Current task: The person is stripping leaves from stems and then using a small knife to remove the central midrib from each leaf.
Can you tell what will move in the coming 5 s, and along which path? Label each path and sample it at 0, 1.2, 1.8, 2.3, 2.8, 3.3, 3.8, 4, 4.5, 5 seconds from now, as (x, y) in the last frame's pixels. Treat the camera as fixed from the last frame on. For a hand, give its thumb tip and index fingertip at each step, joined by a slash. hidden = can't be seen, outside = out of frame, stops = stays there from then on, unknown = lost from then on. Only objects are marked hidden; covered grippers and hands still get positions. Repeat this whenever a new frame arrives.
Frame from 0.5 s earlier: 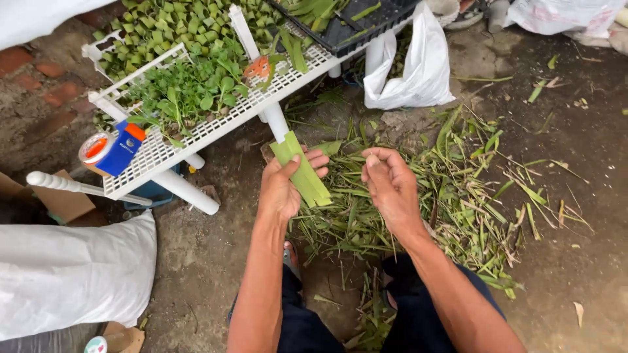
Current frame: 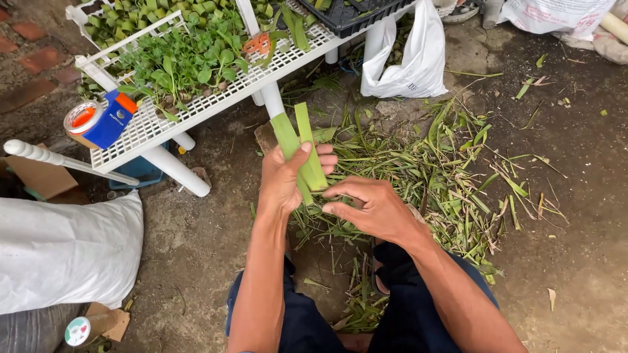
bunch of flat green leaf strips: (290, 155) (299, 159) (314, 160) (311, 162) (314, 166) (300, 160) (304, 158) (318, 162) (328, 170) (291, 156)
single green leaf strip: (309, 149) (334, 162) (345, 173) (345, 169) (350, 176) (332, 153) (332, 148) (334, 145) (335, 150) (327, 148)
thin wooden stick: hidden (364, 157) (356, 166) (364, 163) (377, 202) (347, 164) (352, 151) (351, 149) (352, 148) (338, 160)
left hand: (310, 146)/(315, 140) (330, 168)/(321, 142) (336, 161)/(342, 162) (345, 173)/(345, 167) (352, 183)/(353, 169) (333, 160)/(327, 148) (332, 159)/(329, 146) (330, 160)/(332, 149) (331, 164)/(335, 150) (325, 159)/(324, 146)
right hand: (327, 204)/(321, 194) (342, 160)/(341, 147) (351, 169)/(344, 159) (354, 165)/(348, 157) (357, 166)/(349, 171) (347, 169)/(343, 150) (350, 167)/(341, 150) (350, 166)/(339, 148) (347, 170)/(337, 156) (346, 164)/(334, 148)

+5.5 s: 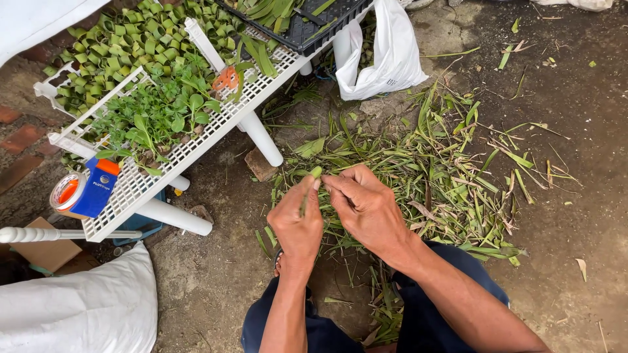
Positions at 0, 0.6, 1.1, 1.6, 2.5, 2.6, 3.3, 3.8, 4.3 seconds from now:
bunch of flat green leaf strips: (305, 201) (311, 205) (314, 205) (294, 195) (312, 204) (294, 194) (307, 188) (318, 191) (304, 195)
single green leaf strip: (316, 173) (319, 179) (322, 178) (322, 176) (324, 182) (321, 181) (344, 188) (354, 197) (340, 193)
thin wooden stick: (331, 181) (343, 173) (349, 170) (337, 180) (340, 188) (339, 188) hidden hidden hidden
left hand: (313, 187)/(314, 173) (315, 191)/(321, 178) (317, 191)/(324, 176) (320, 188)/(321, 175) (319, 194)/(323, 182) (316, 191)/(317, 180) (340, 198)/(338, 192) (350, 206)/(351, 200) (338, 205)/(340, 194)
right hand: (334, 189)/(319, 180) (333, 193)/(321, 189) (338, 192)/(325, 189) (342, 191)/(328, 185) (335, 191)/(327, 186) (336, 191)/(329, 185) (359, 186)/(348, 184) (363, 195)/(356, 196) (353, 198)/(345, 194)

